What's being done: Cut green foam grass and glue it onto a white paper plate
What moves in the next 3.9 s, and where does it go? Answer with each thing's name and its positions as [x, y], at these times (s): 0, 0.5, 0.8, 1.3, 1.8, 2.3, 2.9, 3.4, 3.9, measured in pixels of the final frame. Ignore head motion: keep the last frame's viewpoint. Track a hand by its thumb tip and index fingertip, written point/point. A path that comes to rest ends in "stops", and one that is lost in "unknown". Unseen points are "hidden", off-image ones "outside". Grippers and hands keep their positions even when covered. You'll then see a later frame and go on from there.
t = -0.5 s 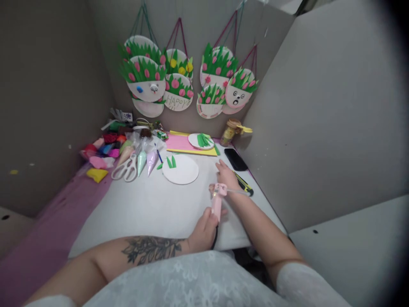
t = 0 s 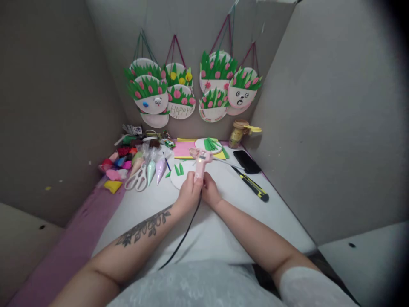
pink hot glue gun: [201, 162] [216, 168] [221, 164] [211, 171] [233, 165] [218, 171] [216, 170] [203, 176] [203, 179]
white paper plate with grass blades: [183, 177] [183, 177] [183, 177] [189, 178] [209, 168] [194, 183] stops
green foam grass strip: hidden hidden hidden hidden hidden [174, 169] [166, 162] [188, 176] [178, 173]
left hand: [201, 179]/[200, 181] [210, 195]/[212, 184] [208, 200]/[211, 202] [175, 184]/[172, 185] [177, 175]/[176, 174] [167, 174]/[167, 174] [171, 168]/[172, 168] [193, 178]/[187, 182] [181, 172]/[180, 173]
right hand: [198, 181]/[195, 180] [222, 163]/[209, 167] [215, 163]/[214, 163] [202, 173]/[202, 169] [226, 168]/[226, 164] [211, 177]/[210, 172] [209, 172]/[207, 171] [196, 184]/[194, 178] [194, 185]/[194, 186]

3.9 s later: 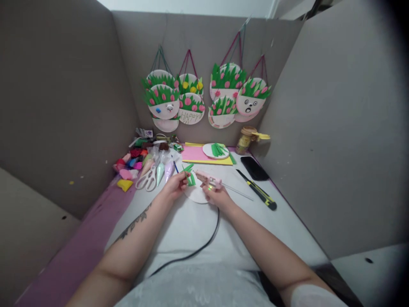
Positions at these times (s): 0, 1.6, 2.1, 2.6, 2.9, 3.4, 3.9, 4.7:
pink hot glue gun: [211, 182] [206, 189] [206, 191] [205, 193] [204, 194] [203, 196] [238, 170] hidden
right hand: [202, 187]/[201, 188] [199, 196]/[197, 195] [199, 198]/[195, 194] [198, 201]/[192, 190] [197, 203]/[189, 192] [197, 206]/[188, 195] [230, 166]/[230, 169] unknown

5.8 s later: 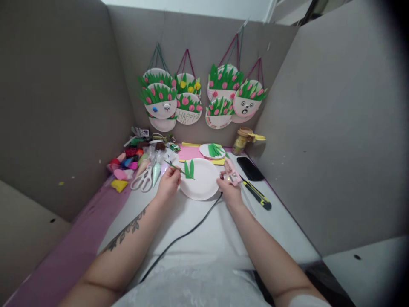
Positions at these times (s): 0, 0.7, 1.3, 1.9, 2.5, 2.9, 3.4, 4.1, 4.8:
green foam grass strip: [174, 167] [175, 166] [174, 167] [180, 170] [183, 168] [180, 167] [180, 168] [184, 168] [183, 171]
left hand: [182, 169]/[179, 171] [176, 169]/[177, 171] [173, 168]/[174, 170] [181, 177]/[181, 178] [183, 174]/[182, 176] [180, 169]/[177, 165] [180, 167]/[178, 167] [189, 183]/[185, 173] [185, 183]/[186, 178]

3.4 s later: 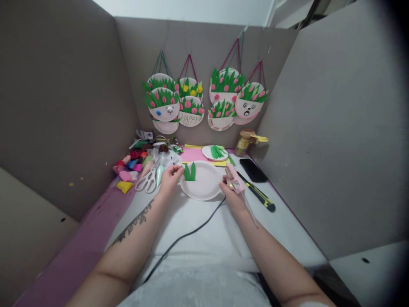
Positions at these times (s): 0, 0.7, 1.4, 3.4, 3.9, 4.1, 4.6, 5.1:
pink hot glue gun: [234, 179] [234, 177] [235, 178] [215, 183] [217, 183] [215, 185] [213, 190] [212, 191]
white paper plate with grass blades: [201, 181] [203, 181] [205, 184] [203, 191] stops
green foam grass strip: [183, 170] [187, 170] [187, 173] [188, 181] stops
left hand: [183, 169]/[182, 169] [192, 185]/[188, 174] [189, 184]/[189, 180] [204, 187]/[197, 187] [199, 181]/[194, 182] [194, 178]/[191, 179] stops
right hand: [221, 182]/[225, 171] [221, 182]/[224, 176] [224, 183]/[226, 176] [205, 191]/[206, 180] [206, 188]/[207, 177] [205, 192]/[203, 185] [205, 199]/[208, 196] [205, 199]/[206, 194]

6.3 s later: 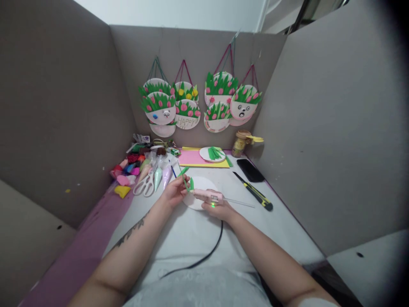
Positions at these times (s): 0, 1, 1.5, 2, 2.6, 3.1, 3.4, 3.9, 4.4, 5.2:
pink hot glue gun: [210, 197] [210, 198] [212, 197] [222, 188] [232, 179] stops
white paper plate with grass blades: [200, 191] [200, 191] [200, 191] [200, 191] [203, 187] [203, 182] stops
green foam grass strip: [186, 183] [186, 183] [186, 183] [186, 183] [188, 175] [184, 173] stops
green foam grass strip: [185, 180] [182, 179] [181, 178] [181, 178] [176, 173] [174, 168] [173, 168] stops
left hand: [186, 177]/[185, 177] [184, 175]/[182, 176] [184, 175]/[182, 176] [184, 177]/[182, 178] [179, 173]/[176, 176] [175, 171]/[174, 174] [175, 170]/[174, 173] [175, 170]/[174, 173] [174, 170]/[173, 173] [173, 169]/[170, 174]

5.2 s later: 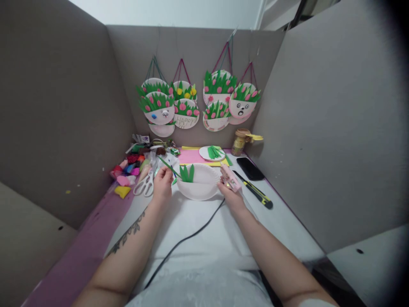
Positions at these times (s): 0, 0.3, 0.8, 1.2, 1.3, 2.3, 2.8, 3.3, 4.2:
white paper plate with grass blades: [199, 182] [198, 182] [198, 183] [198, 182] [199, 182] [199, 182] [200, 182] [200, 182] [206, 188]
green foam grass strip: [181, 173] [182, 173] [181, 174] [181, 174] [182, 173] [182, 174] [182, 174] [182, 174] [193, 177]
green foam grass strip: [169, 167] [169, 167] [172, 166] [175, 167] [176, 167] [177, 169] [178, 171] [178, 171] [191, 177]
left hand: [173, 169]/[170, 174] [173, 168]/[169, 174] [173, 169]/[172, 174] [175, 171]/[176, 175] [177, 172]/[178, 176] [178, 169]/[176, 173] [179, 174]/[177, 176] [179, 174]/[177, 176] [174, 180]/[175, 181]
right hand: [218, 182]/[223, 169] [218, 182]/[224, 168] [217, 182]/[222, 172] [217, 183]/[222, 170] [218, 182]/[222, 171] [219, 182]/[223, 172] [219, 182]/[224, 172] [219, 182]/[223, 174] [224, 183]/[228, 180]

